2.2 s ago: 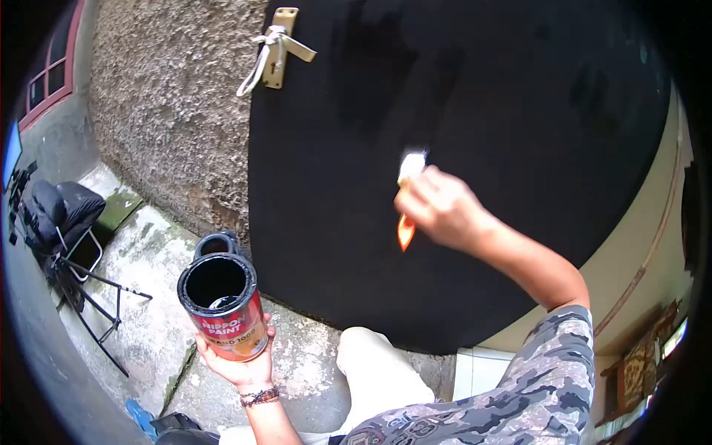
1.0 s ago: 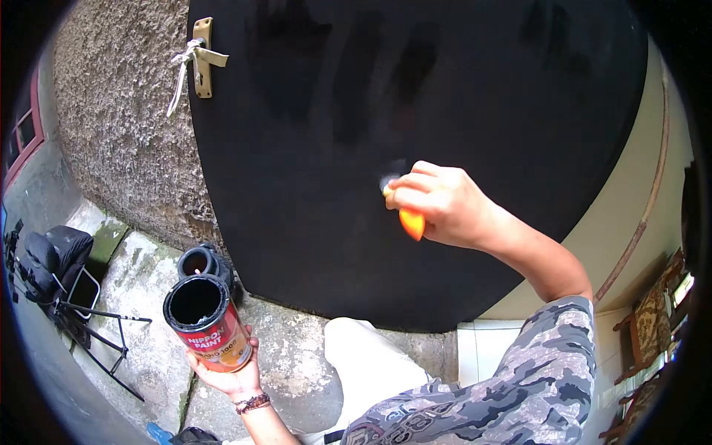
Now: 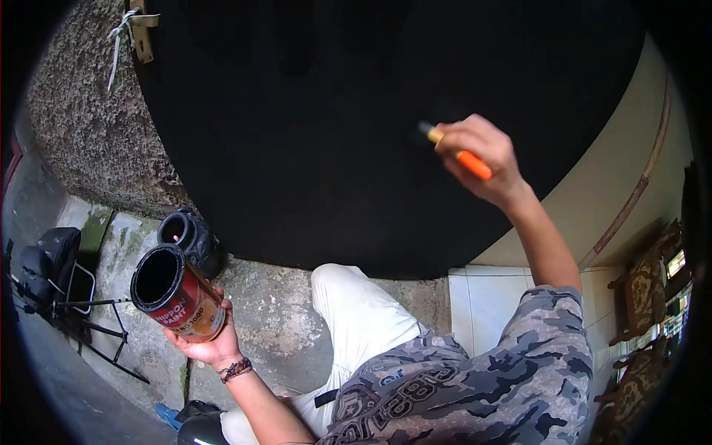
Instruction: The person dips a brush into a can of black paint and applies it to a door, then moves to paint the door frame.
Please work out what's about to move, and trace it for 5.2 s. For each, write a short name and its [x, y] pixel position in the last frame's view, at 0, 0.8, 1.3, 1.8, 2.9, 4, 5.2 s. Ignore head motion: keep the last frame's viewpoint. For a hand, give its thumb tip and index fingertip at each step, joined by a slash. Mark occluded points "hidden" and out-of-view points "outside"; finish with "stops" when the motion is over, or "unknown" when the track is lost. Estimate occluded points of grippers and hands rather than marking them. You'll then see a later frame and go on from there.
red and yellow paint can: [178, 295] [187, 289] [190, 290] [190, 295] [187, 291] [213, 250] [211, 255]
paintbrush with orange-tipped handle: [448, 145] [414, 204] [514, 161] [527, 113] [354, 246] [323, 178] [318, 194]
left hand: [164, 325]/[180, 285] [171, 319]/[189, 281] [178, 319]/[195, 282] [178, 321]/[192, 289] [171, 324]/[183, 285] [193, 277]/[220, 242] [186, 280]/[207, 251]
right hand: [446, 156]/[445, 149] [419, 213]/[413, 208] [506, 167]/[508, 164] [523, 116]/[524, 111] [362, 254]/[354, 251] [322, 181]/[307, 182] [318, 203]/[313, 201]

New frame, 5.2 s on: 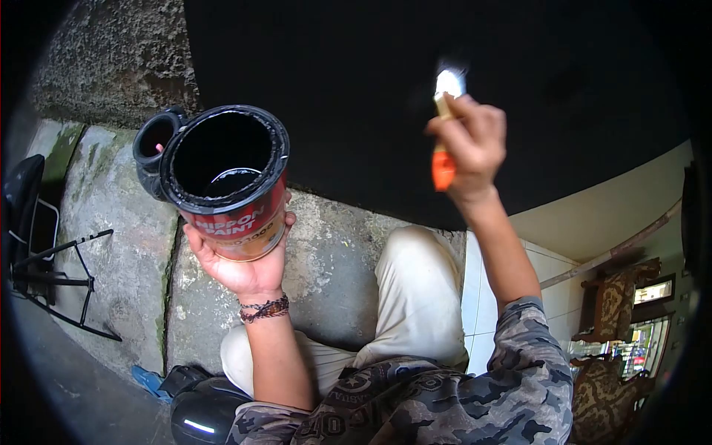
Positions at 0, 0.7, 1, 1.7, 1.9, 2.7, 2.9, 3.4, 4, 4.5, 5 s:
red and yellow paint can: [229, 184] [261, 192] [270, 193] [274, 187] [272, 188] [259, 189] [258, 187] [248, 189] [232, 186] [221, 187] [220, 187]
paintbrush with orange-tipped handle: [446, 118] [425, 150] [320, 171] [289, 133] [274, 152] [335, 140] [413, 128] [400, 131] [343, 139] [376, 99] [375, 76]
left hand: [183, 228]/[220, 175] [197, 233]/[213, 194] [208, 225]/[225, 189] [211, 218]/[233, 191] [211, 217]/[234, 187] [200, 222]/[226, 186] [193, 227]/[226, 185] [182, 230]/[212, 186] [171, 235]/[190, 192] [165, 237]/[177, 194] [153, 242]/[180, 191]
right hand: [437, 129]/[437, 125] [457, 168]/[474, 147] [317, 184]/[314, 172] [293, 149]/[278, 133] [284, 170]/[270, 157] [337, 161]/[349, 132] [442, 136]/[444, 122] [422, 127]/[416, 126] [342, 159]/[335, 151] [374, 123]/[369, 114] [370, 100]/[365, 84]

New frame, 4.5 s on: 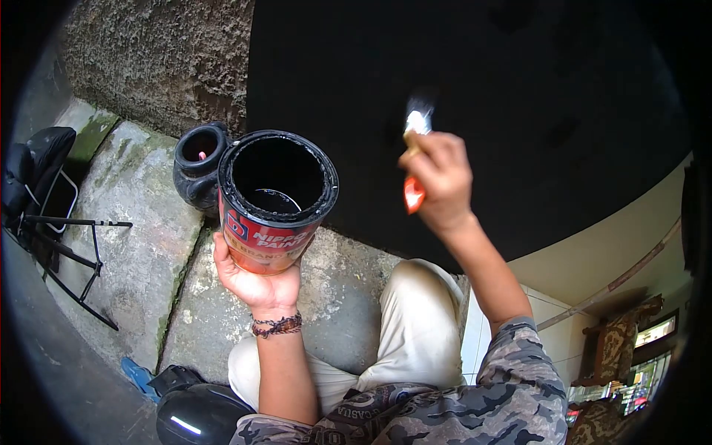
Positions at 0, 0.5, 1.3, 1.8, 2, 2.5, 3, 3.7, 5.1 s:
red and yellow paint can: [275, 202] [273, 202] [260, 208] [257, 209] [255, 211] [251, 211] [247, 210] [251, 208] [266, 200]
paintbrush with orange-tipped handle: [415, 146] [417, 127] [374, 169] [448, 123] [378, 184] [367, 142] [357, 146] outside [465, 123]
left hand: [216, 236]/[231, 201] [205, 237]/[233, 199] [193, 246]/[221, 207] [192, 251]/[218, 211] [191, 252]/[216, 213] unknown
right hand: [411, 166]/[408, 157] [412, 146]/[410, 133] [381, 184]/[375, 179] [443, 139]/[440, 128] [382, 198]/[375, 192] [378, 159]/[369, 150] [360, 154]/[351, 149] outside [456, 146]/[463, 130]

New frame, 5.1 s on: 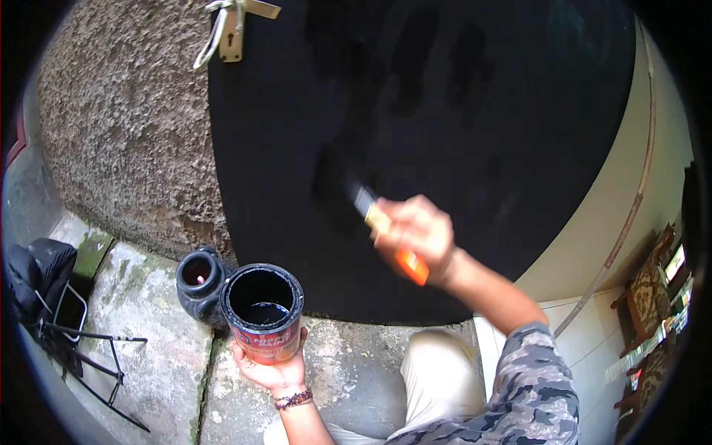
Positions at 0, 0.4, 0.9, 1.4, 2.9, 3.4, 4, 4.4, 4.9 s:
red and yellow paint can: [264, 314] [286, 299] [295, 300] [296, 301] [340, 324] [269, 342] [233, 353] [244, 359] [254, 357]
paintbrush with orange-tipped handle: [382, 225] [379, 304] [391, 333] [376, 330] [425, 322] [407, 340] [383, 273] [260, 362] [268, 351]
left hand: [228, 344]/[246, 313] [256, 323]/[276, 296] [297, 299]/[295, 289] [282, 316]/[302, 281] [342, 331]/[355, 301] [264, 358]/[275, 308] [200, 390]/[203, 361] [199, 393]/[201, 362] [205, 390]/[208, 347]
right hand: [382, 242]/[378, 233] [375, 310]/[374, 305] [391, 342]/[385, 336] [382, 339]/[381, 333] [431, 333]/[426, 324] [408, 345]/[406, 339] [422, 274]/[405, 249] [260, 375]/[252, 358] [265, 363]/[261, 351]

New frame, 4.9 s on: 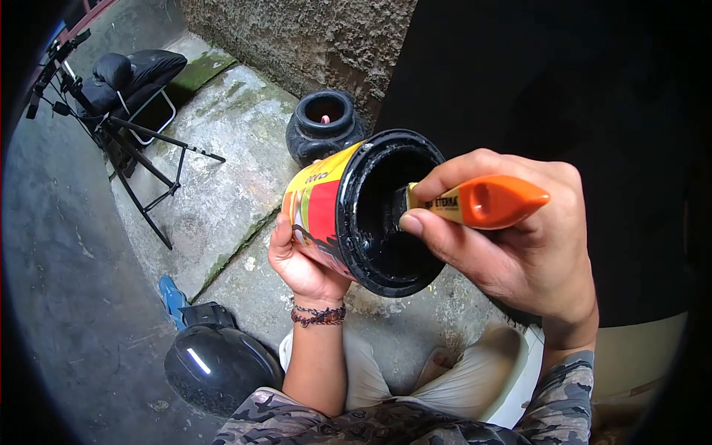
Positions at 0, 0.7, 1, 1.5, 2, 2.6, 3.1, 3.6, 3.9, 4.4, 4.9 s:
red and yellow paint can: [364, 211] [378, 207] [382, 204] [387, 194] [389, 193] [391, 194] [394, 212] [395, 208] [398, 197] [397, 195] [445, 212]
paintbrush with orange-tipped handle: [443, 202] [463, 184] [460, 180] [471, 168] [464, 138] [504, 168] [480, 193] [474, 187] [484, 173] [513, 164] [526, 197]
left hand: [270, 219]/[309, 171] [290, 212]/[322, 169] [295, 209]/[326, 166] [314, 199]/[339, 171] [315, 196]/[336, 165] [305, 200]/[340, 172] [311, 209]/[340, 173] [315, 206]/[347, 172] [322, 200]/[351, 169] [327, 200]/[351, 175] [382, 209]/[404, 186]
right hand: [419, 218]/[434, 196] [450, 191]/[462, 178] [449, 183]/[461, 175] [463, 174]/[473, 170] [455, 144]/[462, 136] [480, 177]/[489, 158] [468, 206]/[481, 190] [461, 196]/[472, 189] [478, 176]/[490, 174] [536, 156]/[526, 151] [553, 182]/[540, 197]

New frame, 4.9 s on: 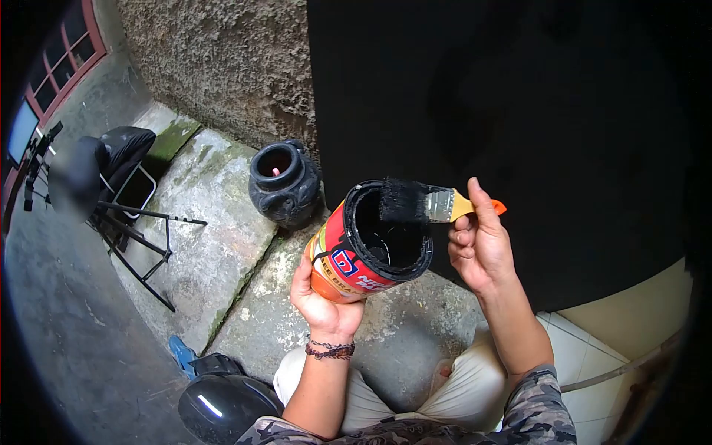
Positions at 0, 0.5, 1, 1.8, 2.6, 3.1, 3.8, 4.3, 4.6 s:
red and yellow paint can: [368, 243] [351, 234] [427, 253] [425, 315] [400, 329] [358, 313] [413, 325] stops
paintbrush with orange-tipped handle: [449, 206] [545, 271] [568, 335] [552, 333] [587, 328] [580, 323] [590, 324] [639, 303] [610, 312]
left hand: [303, 255]/[325, 228] [318, 253]/[348, 229] [423, 265]/[437, 239] [420, 309]/[438, 313] [394, 320]/[417, 323] [355, 306]/[373, 309] [404, 311]/[431, 323] stops
right hand: [478, 181]/[465, 202] [559, 278]/[558, 271] [573, 343]/[571, 337] [550, 330]/[552, 331] [586, 329]/[589, 329] [580, 323]/[581, 323] [590, 326]/[590, 325] [638, 303]/[640, 304] [614, 310]/[613, 308]

